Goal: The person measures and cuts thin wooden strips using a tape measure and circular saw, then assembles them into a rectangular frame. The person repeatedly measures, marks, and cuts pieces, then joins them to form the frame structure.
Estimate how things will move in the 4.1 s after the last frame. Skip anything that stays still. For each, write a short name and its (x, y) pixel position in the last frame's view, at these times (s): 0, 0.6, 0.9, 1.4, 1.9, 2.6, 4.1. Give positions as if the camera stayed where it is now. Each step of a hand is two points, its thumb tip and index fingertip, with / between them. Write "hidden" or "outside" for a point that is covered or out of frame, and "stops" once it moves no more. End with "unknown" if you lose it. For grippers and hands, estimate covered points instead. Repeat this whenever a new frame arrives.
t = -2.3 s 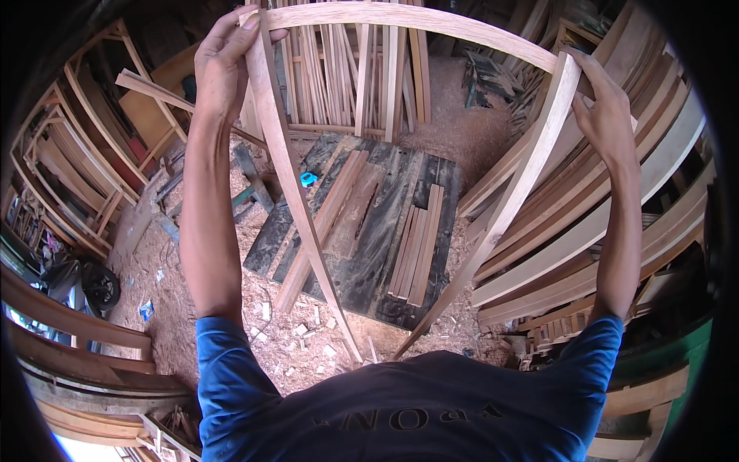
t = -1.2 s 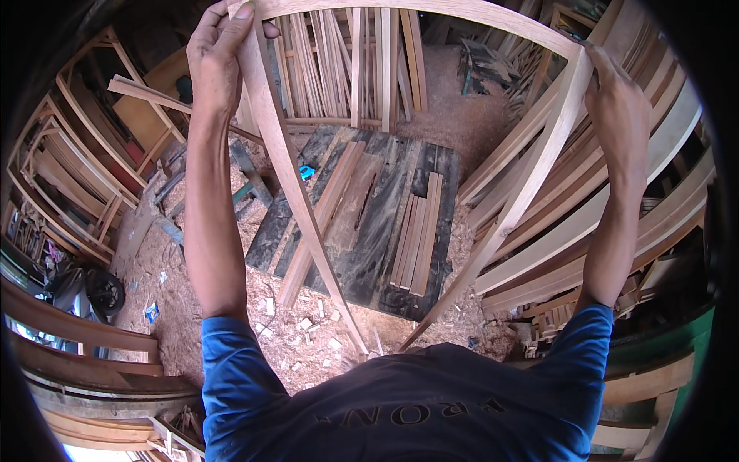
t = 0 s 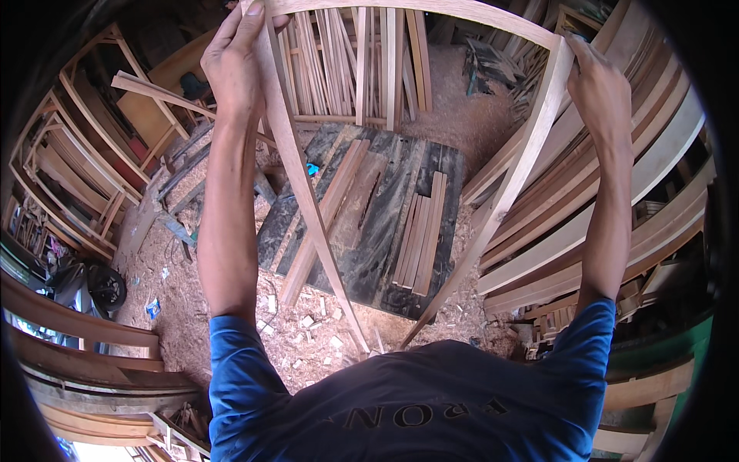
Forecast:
long wooden frame strip: (301, 191) (302, 196) (300, 205) (298, 207) (295, 208) (295, 199) (310, 245)
long wooden frame strip with a knot: (512, 185) (508, 191) (507, 199) (506, 199) (505, 195) (500, 194) (327, 228)
short wooden crosspiece: (425, 2) (472, 16) (484, 18) (505, 24) (528, 32) (415, 8) (472, 164)
left hand: (250, 9)/(256, 1) (253, 4)/outside (238, 6)/outside (231, 6)/outside (229, 11)/(234, 0) (232, 16)/(239, 6) (293, 158)/(312, 131)
right hand: (581, 65)/(568, 33) (581, 63)/(569, 30) (572, 56)/(574, 39) (574, 54)/(573, 39) (576, 57)/(574, 39) (570, 58)/(560, 28) (455, 198)/(458, 190)

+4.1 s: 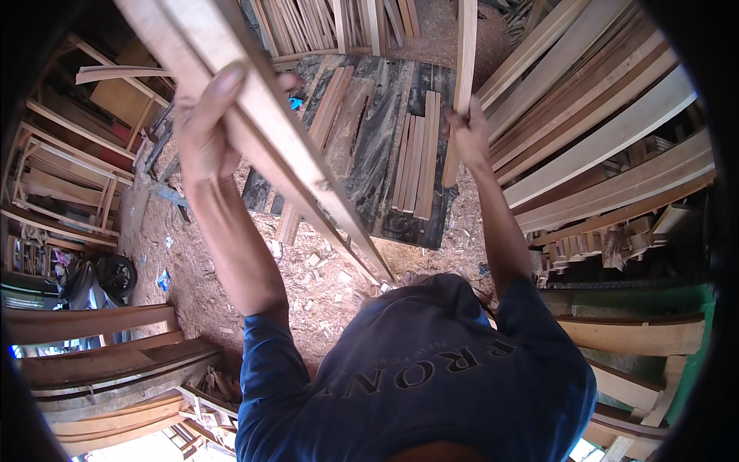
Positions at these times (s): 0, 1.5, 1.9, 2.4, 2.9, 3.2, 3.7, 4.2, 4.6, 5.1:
long wooden frame strip: (271, 167) (303, 205) (308, 213) hidden hidden hidden hidden (564, 325) (566, 342) (574, 376)
long wooden frame strip with a knot: (289, 144) (345, 183) (335, 206) (389, 218) (492, 293) (522, 327) (549, 331) (572, 341) (573, 354) (576, 384)
short wooden crosspiece: (464, 75) (440, 167) (440, 167) (440, 167) hidden hidden hidden hidden hidden hidden
left hand: (233, 73)/(259, 44) (363, 97)/(357, 24) (185, 158)/(316, 72) (331, 152)/(493, 168) (592, 412)/(616, 396) (608, 448)/(607, 438) (617, 432)/(614, 444) (633, 399)/(617, 424) (607, 428)/(603, 419) (626, 425)/(627, 420)
right hand: (449, 110)/(452, 102) (372, 252)/(368, 222) (360, 254)/(373, 224) (403, 285)/(431, 272) (474, 356)/(502, 361) (495, 383)/(519, 393) (521, 392)/(536, 400) (542, 389)/(549, 396) (548, 383)/(554, 389) (557, 390)/(553, 392)

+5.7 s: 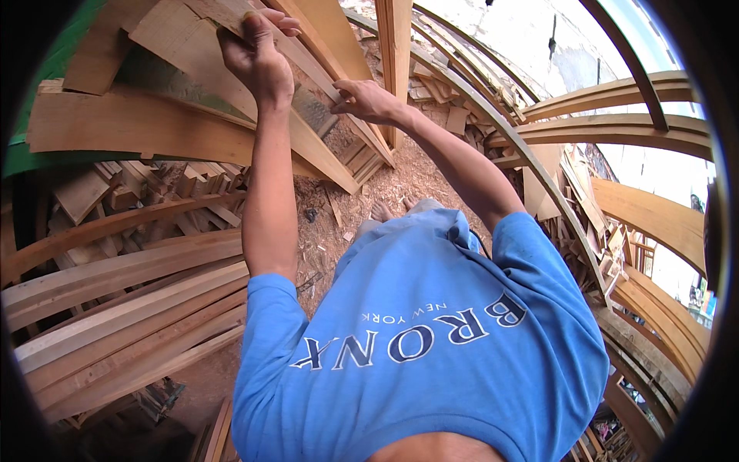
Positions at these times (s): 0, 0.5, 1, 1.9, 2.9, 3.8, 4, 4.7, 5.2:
long wooden frame strip: (303, 79) (288, 82) (280, 51) (289, 83) stops
long wooden frame strip with a knot: (309, 69) (296, 75) (291, 42) (298, 75) stops
left hand: (250, 13)/(251, 7) (228, 6)/(243, 20) (305, 42)/(284, 58) (370, 200)/(367, 200) (501, 217)/(496, 215) (523, 318)/(521, 315) (516, 354)/(515, 353) (481, 345)/(479, 342) (452, 344)/(449, 340)
right hand: (330, 110)/(335, 95) (396, 139)/(398, 134) (443, 199)/(448, 192) (463, 186)/(466, 179) (475, 292)/(473, 291) (441, 333)/(438, 330) (411, 329)/(409, 325) (389, 212)/(387, 211) (300, 15)/outside

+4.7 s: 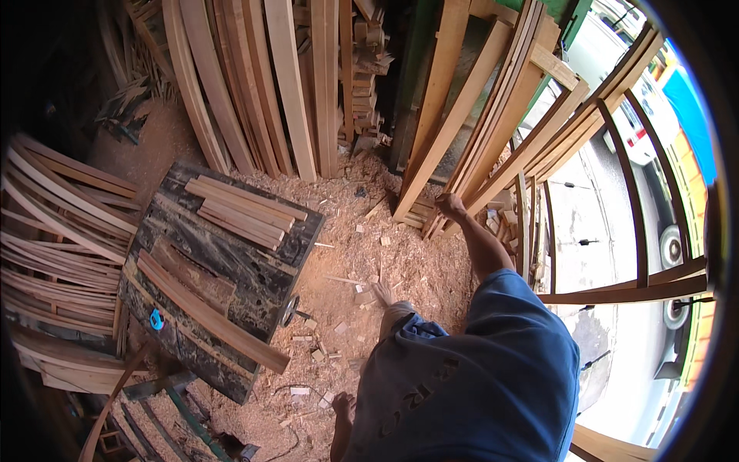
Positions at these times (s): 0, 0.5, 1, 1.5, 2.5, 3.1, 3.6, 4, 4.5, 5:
long thin wooden strip: (500, 125) (500, 125) (514, 124) (482, 157) (200, 308) (198, 299) (193, 305) (187, 311) stops
dark pencil: hidden hidden hidden hidden (179, 334) (179, 334) (179, 334) (175, 341) (131, 306) (142, 300)
left hand: (343, 390)/(343, 389) (334, 352)/(332, 350) (339, 351)/(336, 351) (358, 328)/(355, 326) (291, 418)/(289, 414) (202, 338)/(196, 332) (194, 346)/(192, 342) (189, 355)/(184, 344) (143, 314)/(147, 317) (152, 305)/(162, 307)
right hand: (437, 202)/(434, 204) (517, 91)/(527, 88) (518, 102)/(523, 105) (461, 175)/(461, 169) (206, 327)/(208, 310) (203, 314)/(200, 302) (201, 319)/(198, 303) (180, 324)/(179, 305) (162, 325)/(163, 301) (146, 315)/(156, 306)

